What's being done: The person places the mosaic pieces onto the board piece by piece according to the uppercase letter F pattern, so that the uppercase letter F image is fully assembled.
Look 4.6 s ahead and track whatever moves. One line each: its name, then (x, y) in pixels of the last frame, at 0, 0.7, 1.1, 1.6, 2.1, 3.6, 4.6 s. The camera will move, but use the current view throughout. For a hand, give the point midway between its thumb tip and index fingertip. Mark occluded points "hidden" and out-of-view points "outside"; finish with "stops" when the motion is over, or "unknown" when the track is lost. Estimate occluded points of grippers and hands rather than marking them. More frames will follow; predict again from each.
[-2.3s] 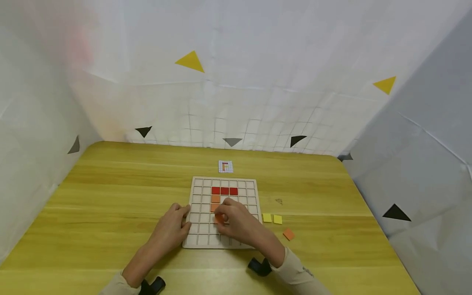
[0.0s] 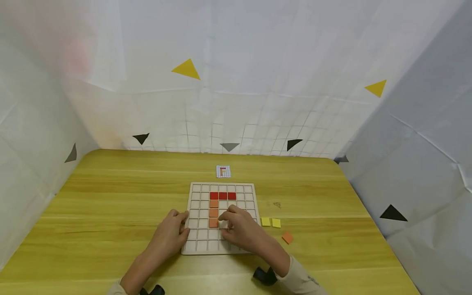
orange square tile: (288, 238) (288, 238) (288, 238) hidden hidden (287, 238) (269, 232)
right hand: (226, 227) (242, 233) (250, 235) (260, 239) (270, 239) (289, 239) (269, 233)

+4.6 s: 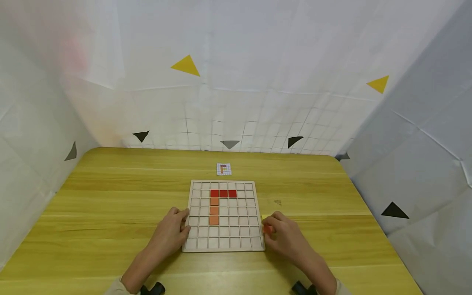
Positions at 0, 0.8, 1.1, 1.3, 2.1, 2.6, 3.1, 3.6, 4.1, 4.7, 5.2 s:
orange square tile: (269, 229) (248, 230) (245, 231) (242, 231) (235, 231) (228, 232) (223, 232) (217, 232) (215, 231) stops
right hand: (270, 231) (249, 232) (245, 232) (244, 233) (236, 233) (229, 234) (223, 234) (218, 234) (216, 233) (216, 234) (219, 234)

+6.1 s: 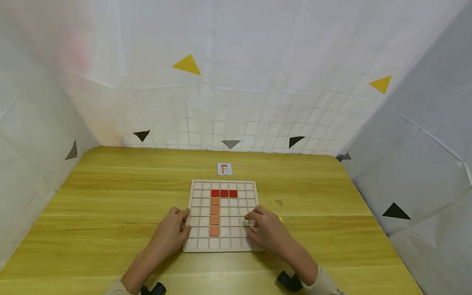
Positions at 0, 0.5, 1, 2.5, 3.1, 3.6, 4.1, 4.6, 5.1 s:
yellow square tile: (280, 219) (280, 219) (280, 219) (278, 221) (277, 219) (273, 217) (266, 215) (264, 215) (262, 214)
right hand: (252, 225) (263, 223) (275, 221) (279, 223) (278, 220) (274, 218) (266, 217) (264, 216) (262, 216)

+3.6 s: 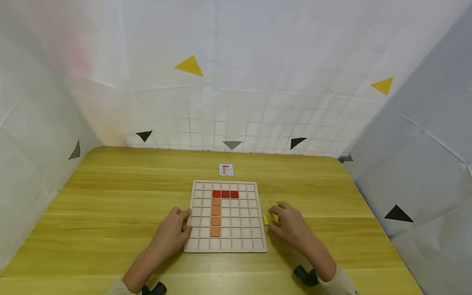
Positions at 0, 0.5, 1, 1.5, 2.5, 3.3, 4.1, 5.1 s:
yellow square tile: (274, 218) (267, 217) (265, 216) (263, 215) (259, 215) (251, 214) (247, 213) (239, 212)
right hand: (275, 219) (267, 218) (266, 217) (264, 217) (259, 217) (252, 216) (247, 215) (240, 214)

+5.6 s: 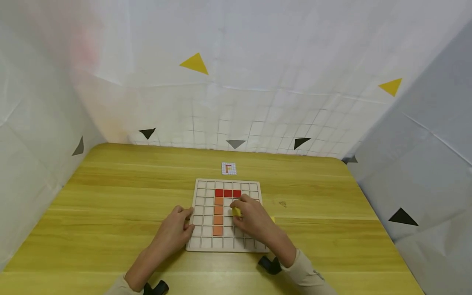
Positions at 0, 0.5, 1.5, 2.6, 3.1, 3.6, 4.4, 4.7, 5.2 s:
yellow square tile: (273, 219) (273, 219) (273, 219) hidden (269, 221) (271, 221) (271, 218) (268, 215) (263, 214)
right hand: (237, 213) (233, 213) (229, 212) (259, 217) (267, 219) (273, 223) (273, 219) (269, 217) (263, 216)

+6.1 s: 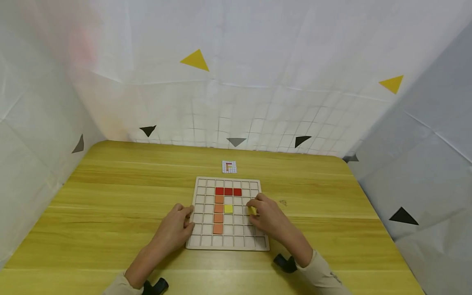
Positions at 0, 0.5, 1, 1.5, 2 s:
yellow square tile: (252, 211) (248, 209) (245, 209) (241, 208) (238, 208)
right hand: (254, 213) (250, 211) (246, 210) (242, 210) (240, 211)

